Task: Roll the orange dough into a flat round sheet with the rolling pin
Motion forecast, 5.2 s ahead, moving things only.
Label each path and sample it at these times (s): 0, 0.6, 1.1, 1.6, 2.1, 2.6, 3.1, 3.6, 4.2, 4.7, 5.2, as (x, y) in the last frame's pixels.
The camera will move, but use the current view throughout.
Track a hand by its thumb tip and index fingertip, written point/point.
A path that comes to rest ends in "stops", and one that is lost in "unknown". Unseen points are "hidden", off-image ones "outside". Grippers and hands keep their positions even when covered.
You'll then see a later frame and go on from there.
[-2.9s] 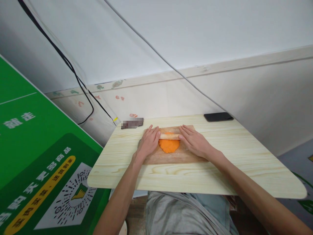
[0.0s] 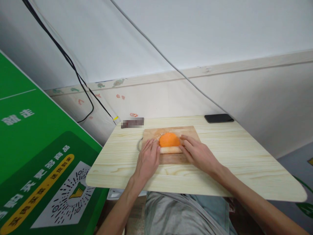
wooden rolling pin: (171, 150) (171, 148) (171, 143) (171, 143) (170, 147) (170, 142) (171, 136) (172, 138) (171, 143) (171, 145) (171, 138)
left hand: (158, 148)/(162, 141) (160, 140)/(161, 133) (160, 133)/(159, 124) (160, 131)/(159, 123) (162, 134)/(161, 127) (160, 129)/(159, 122) (160, 124)/(160, 118) (160, 127)/(159, 122) (160, 133)/(160, 126) (161, 136)/(162, 129) (162, 124)/(162, 128)
right hand: (182, 146)/(178, 144) (179, 141)/(175, 132) (178, 133)/(176, 125) (178, 134)/(177, 125) (178, 145)/(179, 133) (176, 131)/(177, 125) (176, 122)/(175, 121) (177, 124)/(175, 123) (176, 136)/(174, 129) (176, 141)/(175, 132) (175, 127)/(173, 123)

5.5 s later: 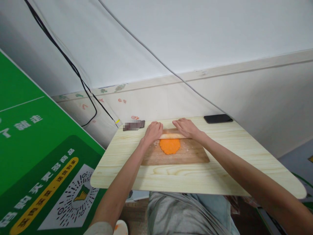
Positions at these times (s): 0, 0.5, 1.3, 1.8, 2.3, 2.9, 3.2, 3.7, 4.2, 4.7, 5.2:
wooden rolling pin: (171, 136) (171, 137) (171, 141) (171, 143) (171, 137) (171, 137) (172, 139) (170, 142) (170, 142) (172, 138) (171, 141)
left hand: (161, 125)/(161, 129) (161, 128)/(163, 125) (162, 132)/(162, 126) (162, 135)/(161, 128) (162, 125)/(162, 124) (163, 127)/(163, 125) (163, 127)/(162, 124) (162, 130)/(162, 125) (162, 130)/(162, 125) (164, 126)/(164, 123) (163, 130)/(164, 127)
right hand: (175, 125)/(174, 125) (173, 126)/(171, 126) (173, 133)/(171, 126) (173, 136)/(172, 127) (172, 125)/(170, 124) (175, 126)/(174, 122) (175, 131)/(175, 125) (171, 138)/(179, 128) (171, 139)/(176, 129) (174, 128)/(173, 123) (174, 133)/(173, 126)

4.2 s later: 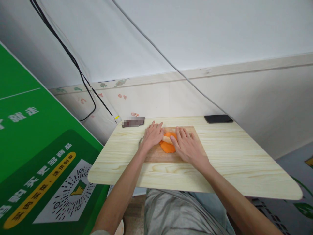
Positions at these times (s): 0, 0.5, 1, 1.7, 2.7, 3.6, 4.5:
left hand: (163, 128)/(163, 123) (165, 124)/(164, 121) (163, 128)/(164, 125) (162, 131)/(165, 126) (163, 127)/(162, 124) (163, 128)/(163, 126) (155, 124)/(159, 122)
right hand: (171, 137)/(176, 127) (175, 126)/(173, 122) (175, 131)/(174, 124) (172, 148)/(177, 133) (176, 128)/(177, 123) (178, 133)/(178, 125) (176, 142)/(176, 140)

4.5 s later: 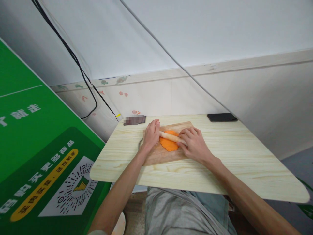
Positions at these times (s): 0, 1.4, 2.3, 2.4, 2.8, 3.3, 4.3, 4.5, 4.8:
wooden rolling pin: (172, 138) (178, 126) stops
left hand: (157, 122)/(160, 121) (166, 132)/(169, 124) (169, 134)/(173, 122) (169, 134)/(173, 123) (170, 133)/(173, 123) (169, 138)/(170, 127) (170, 139)/(171, 130) (169, 142)/(170, 130) (169, 144)/(173, 132)
right hand: (178, 141)/(177, 138) (186, 132)/(187, 130) stops

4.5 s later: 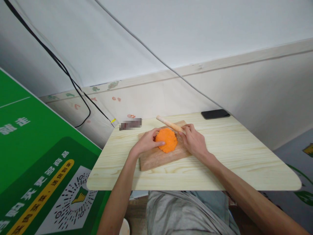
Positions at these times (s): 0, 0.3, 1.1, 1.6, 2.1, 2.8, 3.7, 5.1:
wooden rolling pin: (174, 126) (173, 126) (173, 127) (173, 126) (175, 123) (176, 123) (169, 126) (168, 136)
orange dough: (167, 140) (167, 141) (167, 141) (168, 138) (164, 130) (166, 140) stops
left hand: (165, 143)/(166, 131) (165, 145)/(168, 132) (167, 145)/(170, 133) (166, 141)/(168, 131) (156, 133)/(161, 128) (154, 142)/(167, 138) (145, 126)/(148, 125) (159, 131)/(162, 128)
right hand: (181, 132)/(182, 129) (181, 131)/(182, 129) (181, 132)/(182, 129) (181, 131)/(182, 129) (183, 129)/(184, 127) (183, 129)/(184, 128) (181, 130)/(180, 126) (174, 133)/(172, 125)

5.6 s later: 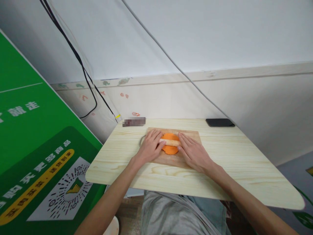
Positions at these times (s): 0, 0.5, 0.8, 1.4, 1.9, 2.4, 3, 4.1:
wooden rolling pin: (171, 143) (175, 137) (166, 125) (154, 130) (156, 135) stops
left hand: (163, 141)/(165, 133) (161, 140)/(162, 137) (157, 133)/(155, 133) (151, 141)/(147, 139) (153, 145)/(149, 144) (172, 144)/(173, 137) (176, 147)/(177, 143) (175, 146)/(179, 142)
right hand: (178, 146)/(176, 134) (201, 125)/(199, 120) (187, 137)/(182, 137) (184, 140)/(179, 139) (184, 141)/(179, 139) (185, 141)/(179, 140) (184, 141)/(178, 141) (184, 143)/(179, 144)

